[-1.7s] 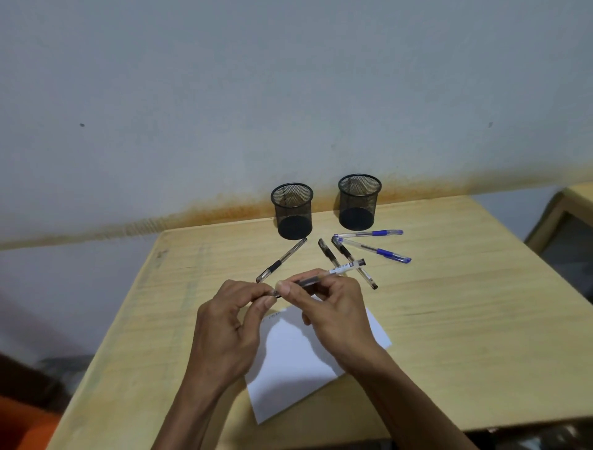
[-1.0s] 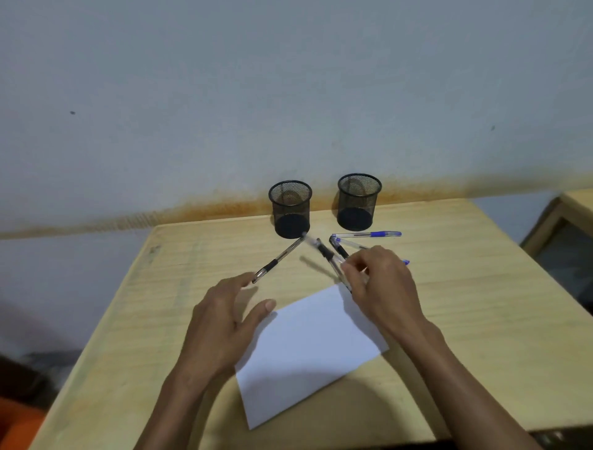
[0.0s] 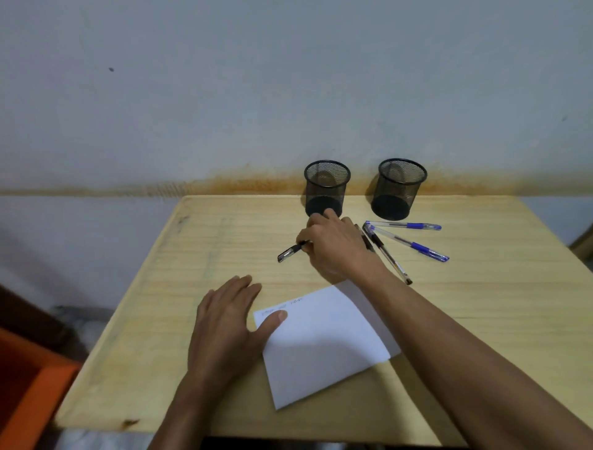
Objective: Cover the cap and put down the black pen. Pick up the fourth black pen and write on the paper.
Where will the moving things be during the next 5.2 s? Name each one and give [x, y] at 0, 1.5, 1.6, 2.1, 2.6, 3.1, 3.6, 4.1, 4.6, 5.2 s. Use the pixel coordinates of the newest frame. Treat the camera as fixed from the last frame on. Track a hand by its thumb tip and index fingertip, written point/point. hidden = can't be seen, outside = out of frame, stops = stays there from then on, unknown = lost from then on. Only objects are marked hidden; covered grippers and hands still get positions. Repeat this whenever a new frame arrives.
black gel pen: [302, 245] [361, 261] [404, 237] [380, 269] [375, 267] [357, 272] [351, 287] [349, 288] [350, 287] [359, 282]
clear pen cap with black clip: [286, 253] [317, 285] [310, 275] [272, 286] [276, 273] [268, 273] stops
left hand: [279, 312]/[257, 285] [308, 286]/[313, 281] [287, 282]/[293, 281] [266, 293]/[269, 295] [268, 274]/[269, 264] [300, 325]/[290, 296] [301, 329]/[290, 298] stops
right hand: [302, 239]/[297, 235] [343, 260]/[337, 264] [395, 226]/[387, 240] [336, 273]/[345, 269] [334, 274]/[340, 270] [323, 285]/[326, 279] [319, 293]/[330, 295] [318, 296]/[332, 298] [322, 297]/[333, 298] [326, 288]/[336, 288]

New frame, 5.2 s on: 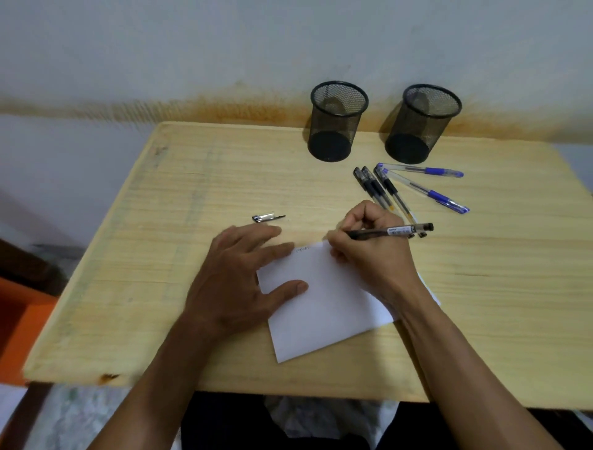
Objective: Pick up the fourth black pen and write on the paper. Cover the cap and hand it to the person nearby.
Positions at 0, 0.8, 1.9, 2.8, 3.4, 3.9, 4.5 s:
black gel pen: [380, 232] [437, 214] [420, 197] [400, 211] outside outside hidden
clear pen cap with black clip: [267, 218] [277, 216] [352, 203] [361, 203] outside outside hidden
left hand: [303, 283]/[290, 247] [267, 212]/[266, 210] [345, 207]/[351, 202] [358, 205]/[362, 203] outside outside outside
right hand: [335, 236]/[347, 236] [379, 214]/[395, 201] [380, 194]/[386, 199] [387, 224]/[391, 207] outside outside outside

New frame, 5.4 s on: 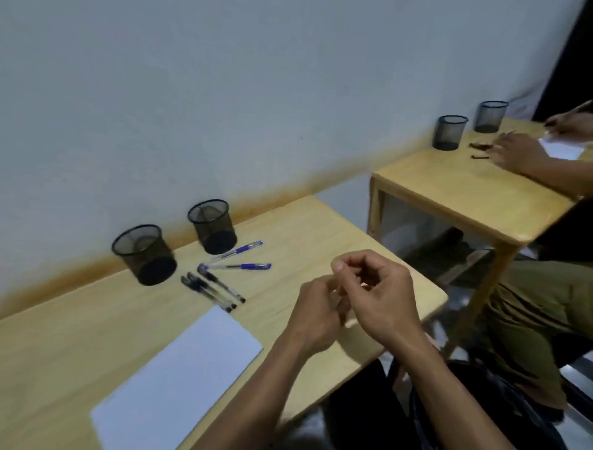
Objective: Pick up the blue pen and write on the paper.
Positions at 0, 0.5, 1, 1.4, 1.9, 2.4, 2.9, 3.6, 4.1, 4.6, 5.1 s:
blue gel pen: [235, 266] [236, 267] [236, 259] [190, 312] [173, 317] [203, 290] [210, 311] [189, 341] [193, 343] stops
clear pen cap with blue clip: [263, 266] [236, 287] [200, 315] [162, 344] [148, 352] [134, 337] stops
left hand: [346, 299]/[360, 284] [149, 350]/[137, 345] [155, 372]/[137, 359] [138, 362]/[127, 340] [134, 357]/[147, 358] [120, 338]/[122, 335] [123, 359]/[119, 348] [145, 402]/[144, 376] stops
right hand: [337, 265]/[335, 266] [246, 263]/[244, 258] [246, 263]/[245, 259] [177, 324]/[187, 310] [161, 316]/[163, 321] [183, 297]/[195, 292] [188, 321]/[185, 322] [164, 363]/[171, 358] [165, 364]/[177, 361] [170, 362]/[182, 356] [168, 362]/[183, 357]

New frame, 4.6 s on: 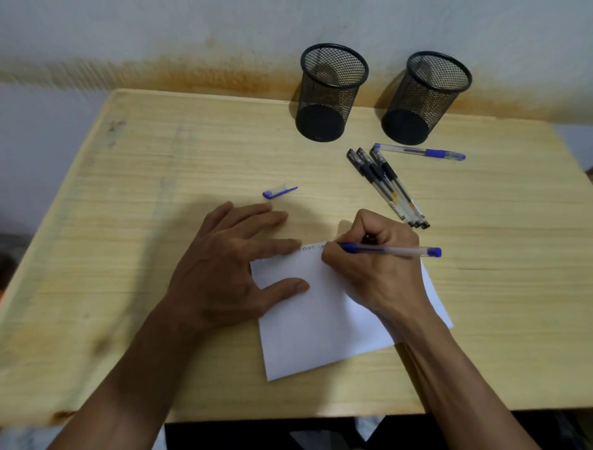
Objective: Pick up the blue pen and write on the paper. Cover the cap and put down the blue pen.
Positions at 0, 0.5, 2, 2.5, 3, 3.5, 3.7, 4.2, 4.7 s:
blue gel pen: [384, 250] [386, 253] [517, 261] [586, 254] [511, 245] [516, 224] [478, 245] [480, 199] [463, 204]
clear pen cap with blue clip: [279, 192] [279, 192] [275, 192] [309, 193] [339, 220] [351, 203] [348, 216] [431, 167] [424, 173]
left hand: [305, 284]/[296, 244] [303, 284]/[296, 245] [291, 208]/[284, 194] [318, 202]/[328, 196] [359, 230]/[367, 221] [370, 211]/[383, 206] [365, 224]/[378, 222] [346, 234]/[309, 200] [337, 239]/[310, 197]
right hand: [330, 252]/[351, 257] [332, 252]/[353, 258] [410, 242]/[422, 235] [462, 226]/[467, 220] [413, 225]/[416, 229] [483, 218]/[479, 168] [451, 241]/[445, 224] [465, 200]/[454, 211] [474, 171]/[467, 171]

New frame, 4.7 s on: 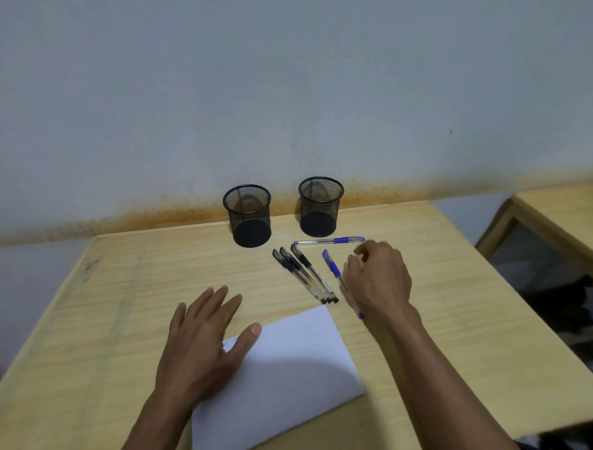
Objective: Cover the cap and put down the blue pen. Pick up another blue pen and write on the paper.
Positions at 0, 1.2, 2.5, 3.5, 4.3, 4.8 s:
blue gel pen: [329, 241] [272, 299] [332, 296] [303, 314] [308, 328] [306, 327]
clear pen cap with blue clip: [357, 239] [319, 322] [221, 303] [232, 293] stops
left hand: [252, 326]/[240, 294] [249, 316]/[249, 300] [218, 311]/[216, 321] [252, 367]/[244, 342] [249, 365]/[243, 335] [248, 365]/[243, 336]
right hand: [356, 252]/[356, 252] [290, 318]/[296, 300] [312, 291]/[306, 299] [271, 330]/[270, 325] [274, 331]/[286, 336] [271, 333]/[287, 336]

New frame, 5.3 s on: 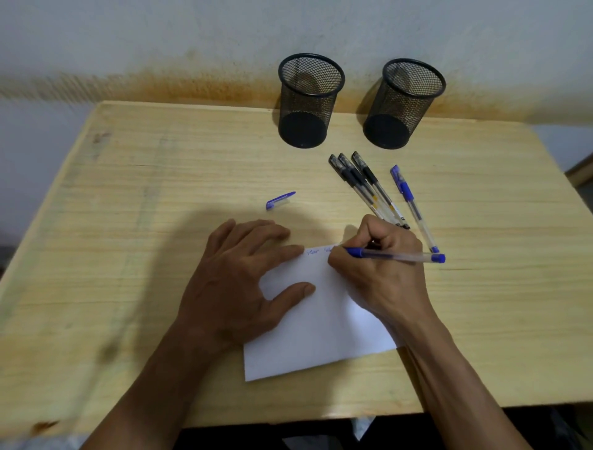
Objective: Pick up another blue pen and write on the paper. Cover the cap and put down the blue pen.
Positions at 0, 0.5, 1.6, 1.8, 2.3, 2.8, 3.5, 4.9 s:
blue gel pen: [389, 255] [390, 258] [507, 238] [497, 256] [509, 251] [474, 262] [428, 250] [434, 200]
clear pen cap with blue clip: [279, 200] [279, 200] [279, 200] [281, 196] [340, 219] [343, 231] [349, 251] [415, 177]
left hand: [307, 286]/[297, 250] [306, 284]/[296, 252] [297, 229]/[289, 216] [285, 202]/[279, 201] [339, 221]/[354, 226] [364, 255]/[373, 253] [362, 252]/[370, 256] [406, 172]/[347, 190]
right hand: [337, 254]/[355, 260] [339, 256]/[358, 262] [417, 210]/[442, 215] [416, 234]/[431, 233] [438, 238]/[453, 238] [399, 269]/[408, 259] [440, 251]/[434, 225] [416, 184]/[430, 204]

